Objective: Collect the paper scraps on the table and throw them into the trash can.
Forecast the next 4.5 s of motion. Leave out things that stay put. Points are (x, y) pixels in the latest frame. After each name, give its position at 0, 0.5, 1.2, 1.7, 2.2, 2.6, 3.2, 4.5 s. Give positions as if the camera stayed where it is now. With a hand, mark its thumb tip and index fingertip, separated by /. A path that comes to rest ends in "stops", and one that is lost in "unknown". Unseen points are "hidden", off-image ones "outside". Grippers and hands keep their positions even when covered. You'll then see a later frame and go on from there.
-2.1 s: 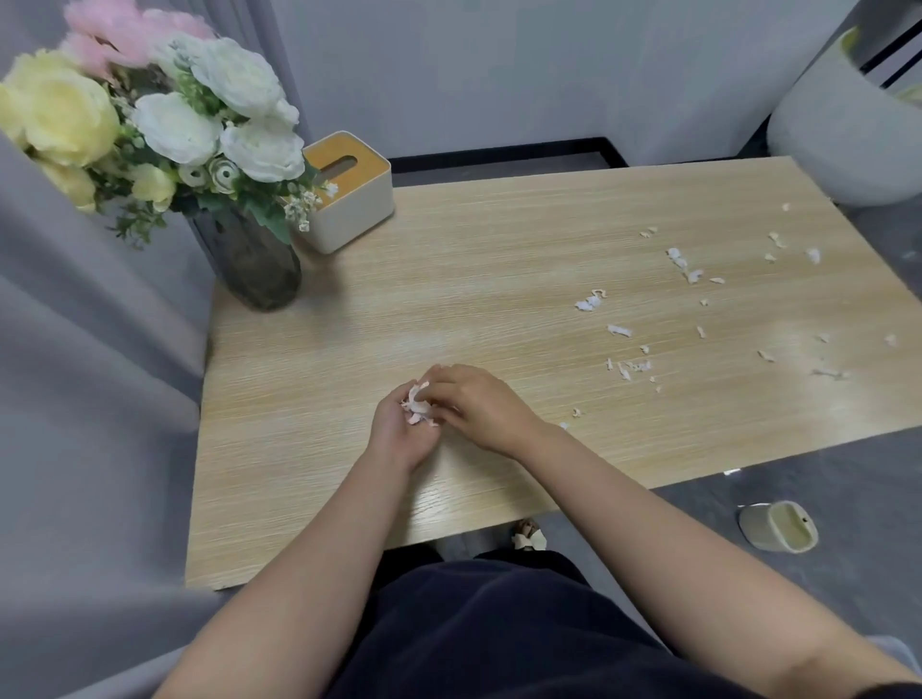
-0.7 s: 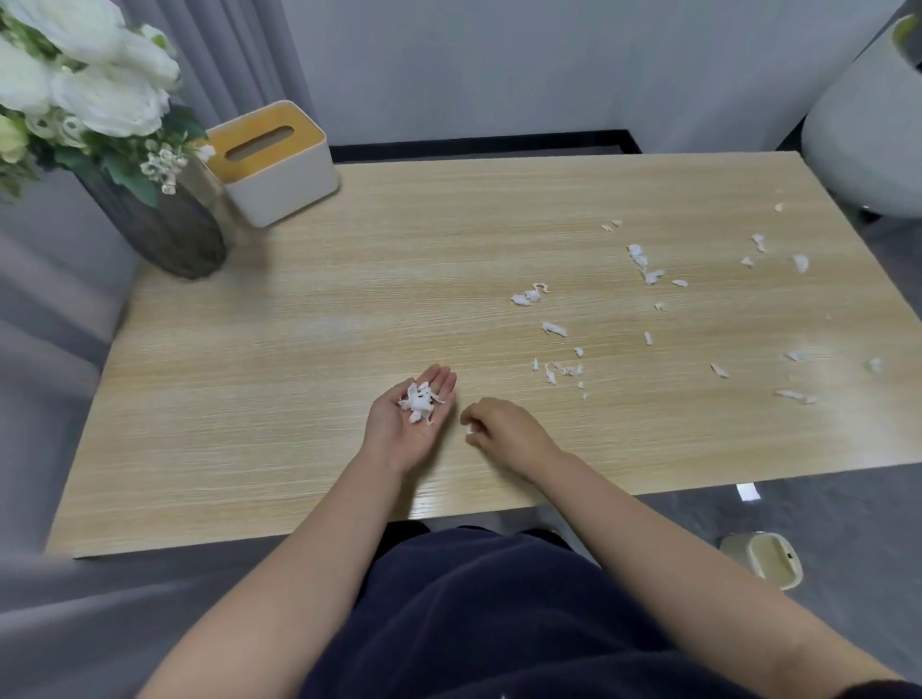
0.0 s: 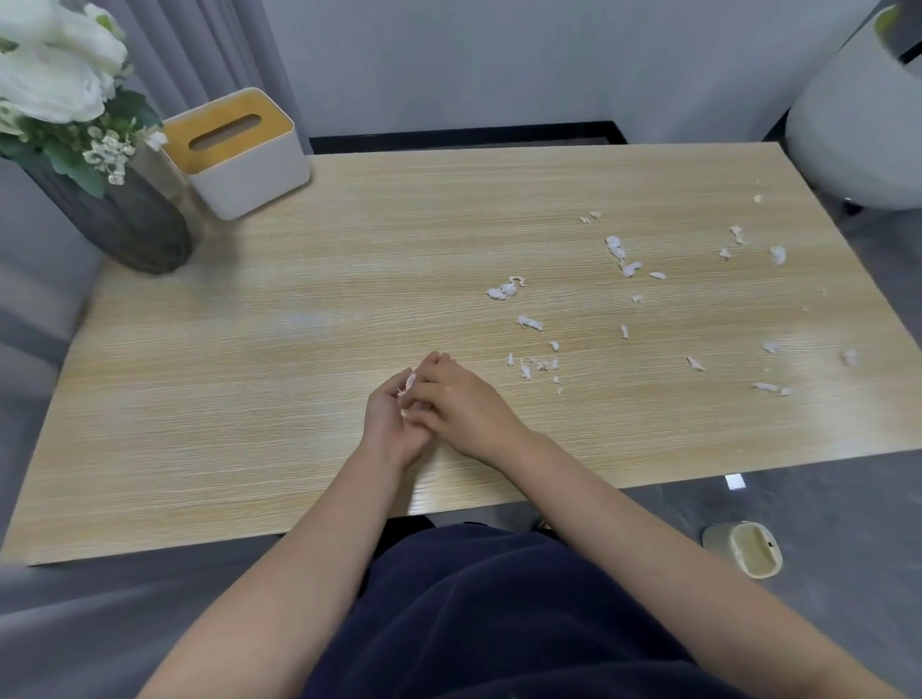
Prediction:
bunch of white paper scraps: (408, 389) (456, 386) (476, 385) (476, 385) (482, 393) (480, 391) (475, 394) (468, 386)
left hand: (417, 375)/(440, 358) (454, 369)/(482, 356) (478, 366)/(507, 356) (478, 365)/(506, 355) (484, 368)/(502, 364) (480, 372)/(508, 362) (477, 373)/(504, 364) (469, 367)/(496, 358)
right hand: (412, 408)/(403, 402) (543, 366)/(541, 361) (559, 378)/(558, 379) (558, 379)/(553, 384) (505, 375)/(498, 370) (557, 360)/(553, 352) (561, 360)/(556, 365) (522, 343)/(517, 343)

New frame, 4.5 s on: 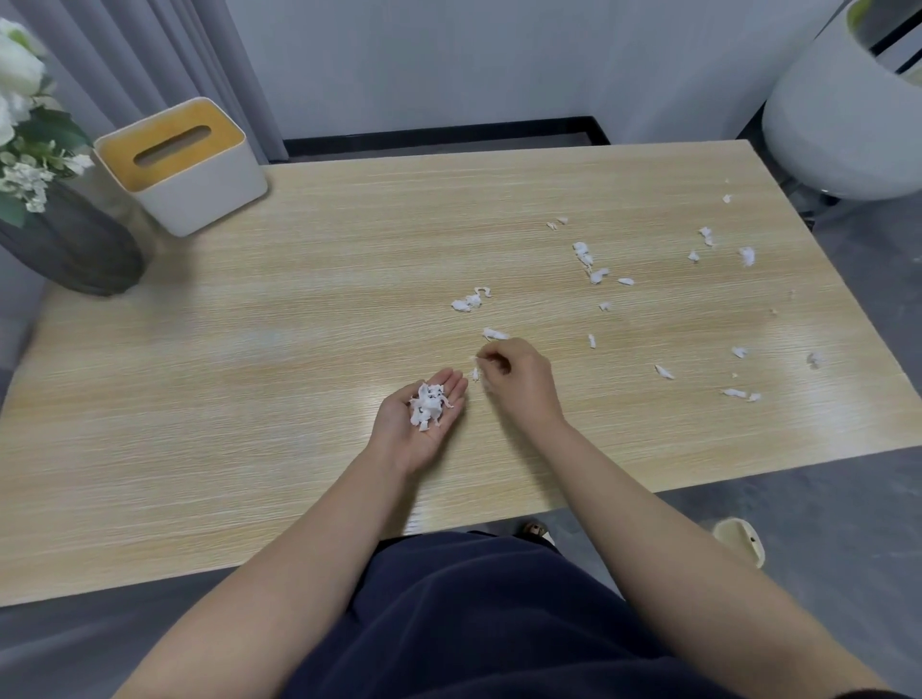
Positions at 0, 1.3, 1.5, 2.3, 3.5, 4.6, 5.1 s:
bunch of white paper scraps: (428, 405) (426, 404) (426, 404) (420, 410) (417, 398) (426, 355) (443, 339)
white paper strip: (496, 333) (496, 333) (496, 333) (496, 333) (496, 333) (494, 334) (462, 296)
left hand: (430, 385)/(457, 375) (425, 386)/(452, 373) (424, 387)/(451, 375) (423, 390)/(444, 379) (415, 383)/(436, 370) (421, 341)/(447, 327) (433, 325)/(456, 308)
right hand: (483, 359)/(479, 358) (510, 363)/(507, 361) (488, 387)/(488, 381) (440, 402)/(430, 391) (440, 377)/(433, 371) (499, 335)/(499, 323) (472, 295)/(467, 294)

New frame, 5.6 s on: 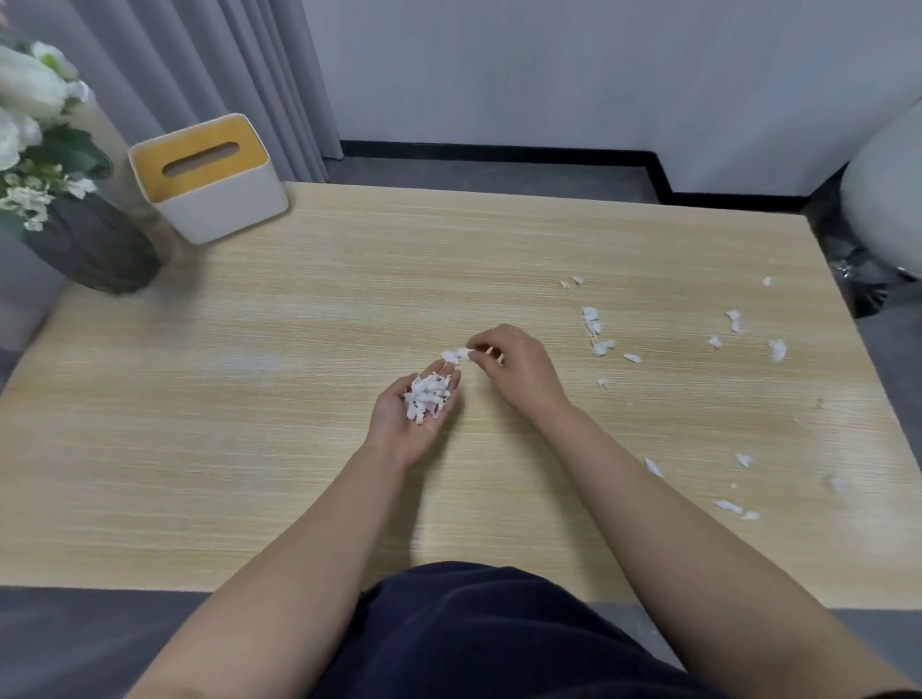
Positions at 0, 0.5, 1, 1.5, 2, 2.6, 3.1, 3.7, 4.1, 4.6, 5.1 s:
bunch of white paper scraps: (426, 395) (402, 388) (391, 391) (405, 386) (437, 408) (497, 418) (542, 371) (537, 314) (523, 313) (516, 311) (512, 319)
left hand: (418, 377)/(446, 366) (396, 371)/(424, 363) (386, 373)/(412, 365) (409, 369)/(420, 361) (457, 395)/(478, 378) (492, 396)/(526, 390) (538, 351)/(573, 338) (532, 298)/(560, 278) (518, 294)/(545, 277) (511, 294)/(540, 278) (510, 300)/(531, 286)
right hand: (471, 351)/(466, 346) (459, 356)/(474, 341) (449, 355)/(451, 353) (415, 367)/(409, 365) (440, 426)/(437, 421) (547, 416)/(546, 404) (627, 350)/(624, 339) (602, 287)/(598, 278) (580, 281)/(576, 277) (561, 283)/(556, 288) (558, 262)/(552, 262)

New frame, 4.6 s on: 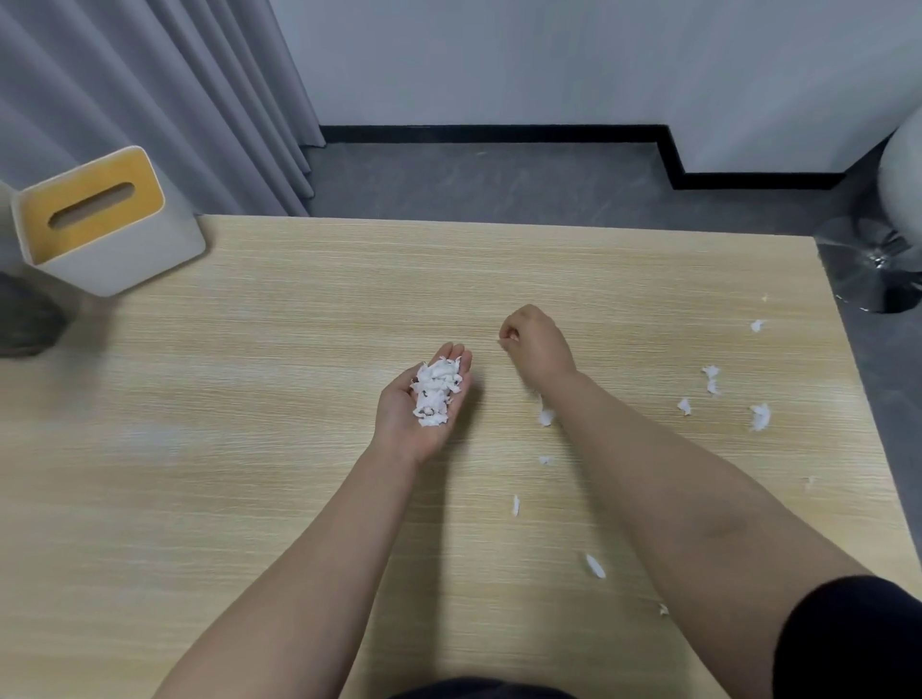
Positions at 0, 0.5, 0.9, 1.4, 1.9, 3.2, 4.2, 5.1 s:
bunch of white paper scraps: (435, 391) (430, 400) (447, 438) (455, 426) (462, 430) (444, 442) (469, 459) (470, 444)
torn white paper scraps: (545, 414) (545, 414) (545, 414) (545, 414) (545, 414) (507, 392) hidden hidden
left hand: (433, 367)/(461, 353) (429, 377)/(453, 360) (460, 400)/(455, 401) (451, 400)/(484, 386) (462, 404)/(495, 391) (442, 418)/(473, 405) (482, 428)/(490, 430) (461, 429)/(495, 421)
right hand: (508, 335)/(503, 340) (487, 329)/(480, 329) (439, 414)/(428, 412) (523, 372)/(512, 368) (564, 387)/(555, 367) (515, 388)/(509, 383) (471, 467)/(463, 460) (590, 435)/(589, 420)

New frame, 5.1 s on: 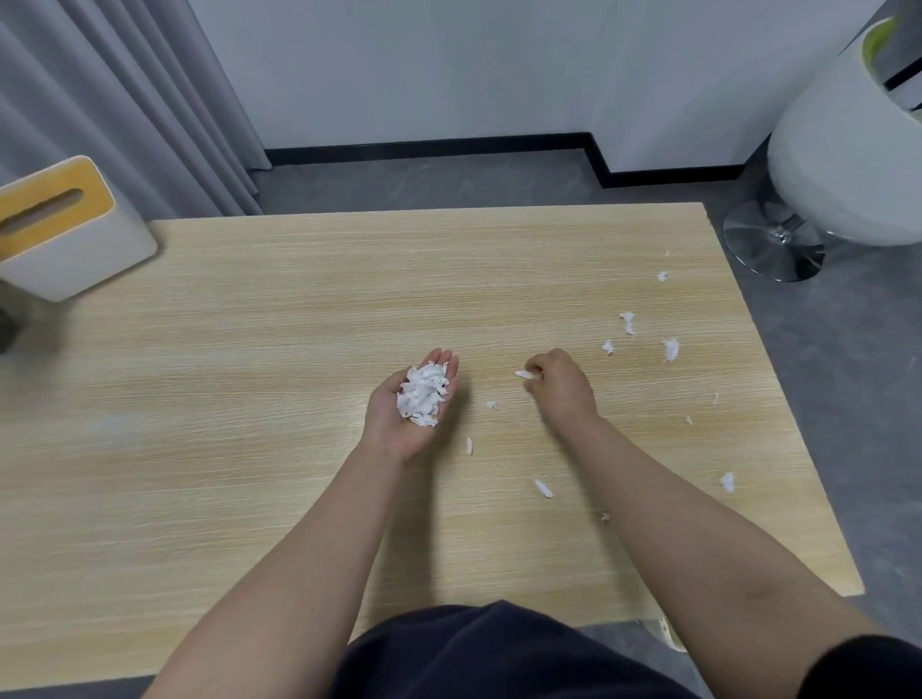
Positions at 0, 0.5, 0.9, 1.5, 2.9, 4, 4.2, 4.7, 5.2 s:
bunch of white paper scraps: (422, 393) (402, 408) (396, 421) (394, 438) (450, 430) (473, 528) (497, 539) (551, 546) (551, 548)
thin white paper scrap: (543, 489) (543, 489) (543, 489) (543, 489) (543, 489) (599, 504) hidden hidden hidden
left hand: (413, 382)/(442, 369) (409, 385)/(426, 367) (399, 398)/(418, 379) (404, 417)/(422, 396) (448, 412)/(472, 402) (492, 528)/(503, 477) (523, 526)/(535, 500) (583, 537)/(580, 500) (551, 526)/(586, 510)
right hand: (530, 379)/(528, 368) (506, 385)/(502, 388) (496, 407)/(491, 408) (474, 448)/(472, 448) (480, 399)/(474, 396) (606, 501)/(600, 499) (654, 515)/(647, 500) (639, 529)/(638, 527) (618, 523)/(613, 511)

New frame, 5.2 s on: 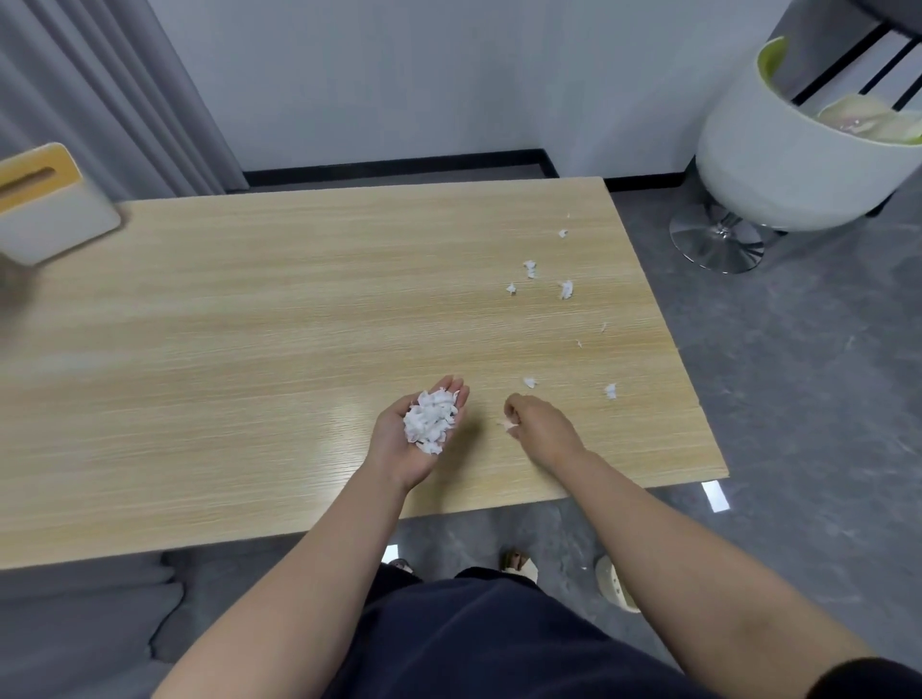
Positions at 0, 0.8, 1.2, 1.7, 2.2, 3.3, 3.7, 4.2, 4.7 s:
bunch of white paper scraps: (431, 419) (454, 418) (462, 409) (462, 397) (450, 396) (459, 395) (484, 389) (524, 378) (534, 371)
left hand: (431, 401)/(460, 387) (472, 394)/(477, 389) (462, 388)/(484, 378) (462, 378)/(492, 369) (451, 378)/(479, 367) (472, 371)/(485, 362) (489, 372)/(510, 360) (517, 365)/(546, 357) (543, 357)/(556, 348)
right hand: (512, 425)/(509, 416) (468, 394)/(456, 395) (490, 373)/(478, 374) (546, 370)/(540, 367) (537, 381)/(529, 386) (475, 377)/(474, 376) (509, 370)/(503, 365) (626, 373)/(620, 371) (610, 393)/(607, 388)

